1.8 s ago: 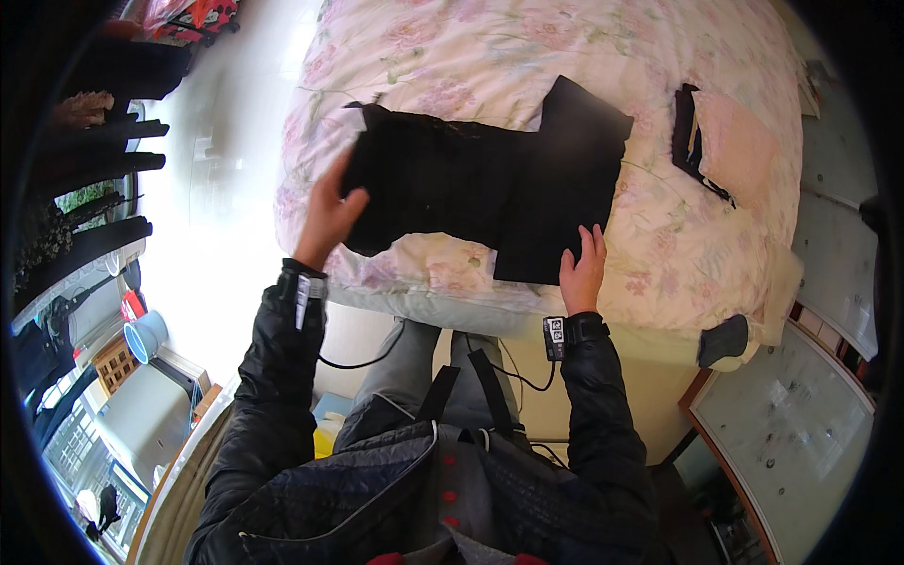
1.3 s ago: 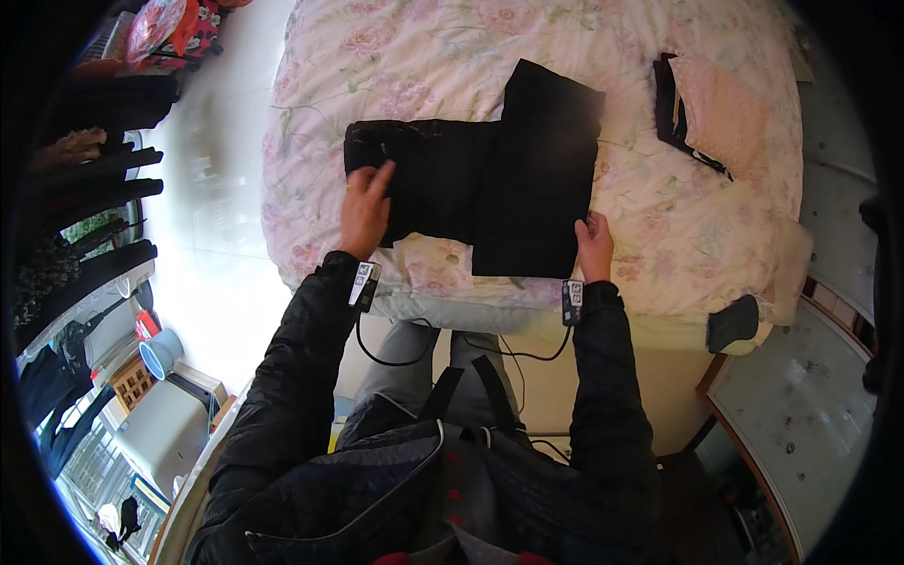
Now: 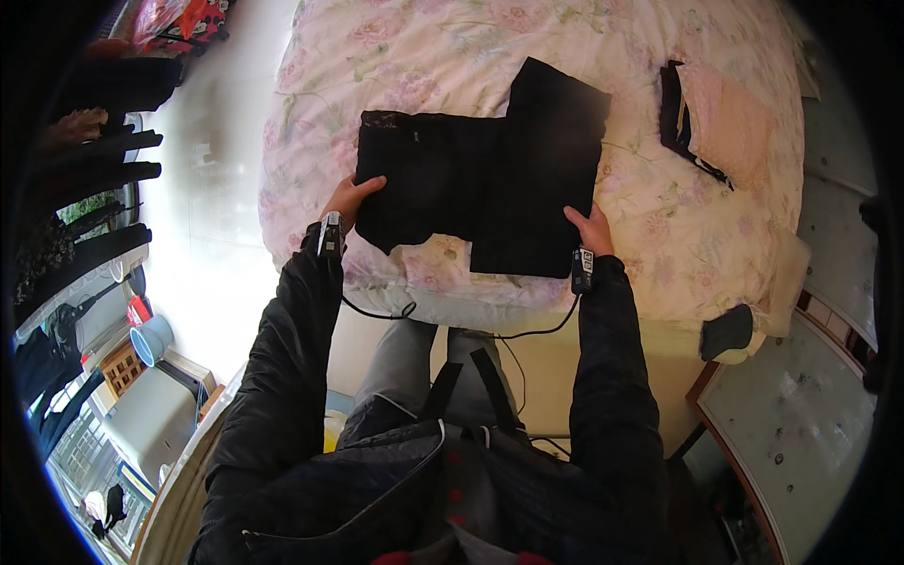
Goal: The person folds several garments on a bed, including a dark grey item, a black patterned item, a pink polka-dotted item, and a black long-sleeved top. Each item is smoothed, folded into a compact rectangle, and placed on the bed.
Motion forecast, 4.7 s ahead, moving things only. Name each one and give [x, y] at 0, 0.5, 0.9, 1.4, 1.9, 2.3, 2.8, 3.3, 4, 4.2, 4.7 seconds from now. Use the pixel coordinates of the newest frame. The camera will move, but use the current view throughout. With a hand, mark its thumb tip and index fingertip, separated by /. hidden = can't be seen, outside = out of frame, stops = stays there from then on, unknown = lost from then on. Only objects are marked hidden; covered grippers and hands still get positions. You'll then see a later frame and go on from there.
black long-sleeved top: [487, 177] [518, 171] [542, 175] [546, 166] [520, 160] [488, 171] [500, 178] [499, 170] [487, 173] stops
left hand: [382, 177]/[383, 172] [465, 186]/[444, 137] [567, 253]/[576, 199] [523, 240]/[519, 182] [438, 202]/[399, 154] [362, 187]/[349, 165] [527, 173]/[529, 110] [566, 208]/[559, 193] [580, 199]/[557, 200] [559, 184]/[536, 181] [556, 186]/[543, 185]
right hand: [564, 208]/[568, 195] [550, 213]/[559, 188] [591, 209]/[572, 201] [547, 209]/[569, 183] [451, 179]/[450, 161] [552, 103]/[565, 86] [605, 159]/[598, 148] [605, 144]/[596, 125] [600, 167]/[578, 153] [591, 170]/[581, 153] [599, 132]/[598, 102]

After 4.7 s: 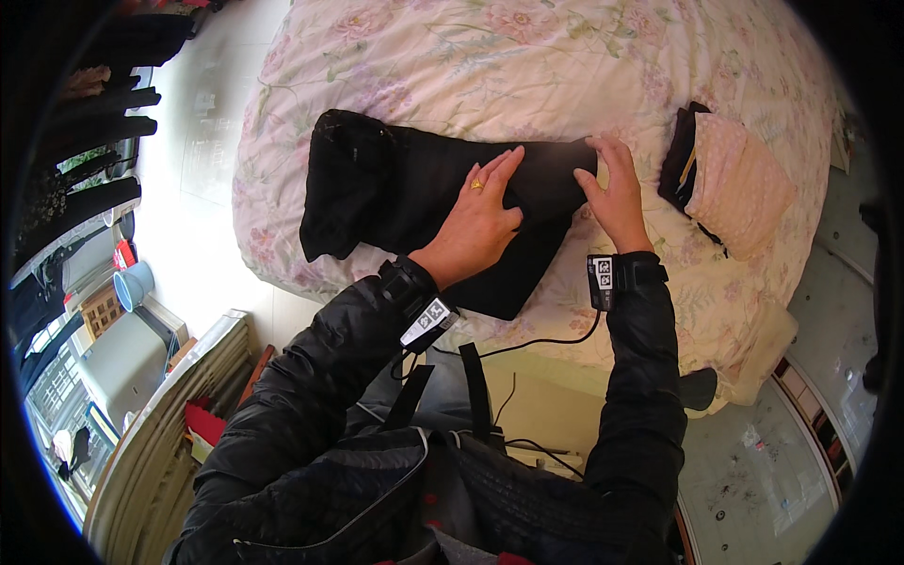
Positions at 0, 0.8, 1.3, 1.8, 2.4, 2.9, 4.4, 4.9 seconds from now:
black long-sleeved top: [441, 202] [474, 201] [472, 203] [461, 228] [434, 212] [438, 224] [560, 442] [622, 457]
left hand: [513, 231]/[498, 229] [486, 162]/[476, 117] [486, 179]/[517, 128] [466, 186]/[472, 167] [297, 145]/[287, 129] [343, 184]/[334, 149] [425, 344]/[435, 331] [446, 304]/[452, 288]
right hand: [582, 175]/[589, 140] [590, 130]/[605, 115] [564, 193]/[593, 150] [561, 225]/[559, 212] [541, 213]/[546, 194] [539, 219]/[540, 204] [574, 416]/[594, 401] [626, 427]/[642, 414]

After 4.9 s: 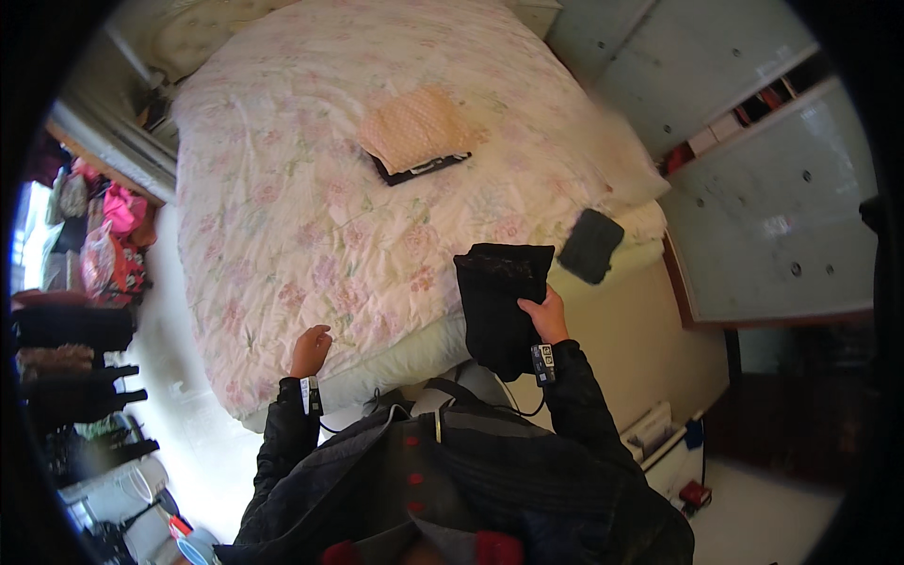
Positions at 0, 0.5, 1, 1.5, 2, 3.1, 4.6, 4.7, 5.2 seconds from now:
black long-sleeved top: [500, 304] [496, 188] [430, 129] [424, 116] [436, 111] stops
translucent plastic bag: [621, 158] [621, 158] [621, 158] [621, 158] [621, 158] [621, 158] [482, 173] [412, 216] [297, 276]
left hand: [327, 338]/[327, 330] [357, 333]/[351, 326] [319, 243]/[314, 230] [387, 141]/[384, 111] [436, 134]/[442, 107] [459, 139]/[467, 108] [359, 280]/[352, 238] [320, 316]/[312, 279] [329, 321]/[328, 291]
right hand: [519, 299]/[521, 280] [503, 192]/[499, 178] [453, 133]/[446, 128] [437, 134]/[428, 133] [432, 156]/[431, 154] [600, 193]/[592, 196] [470, 207]/[447, 206] [425, 213]/[406, 221] [314, 233]/[311, 241]

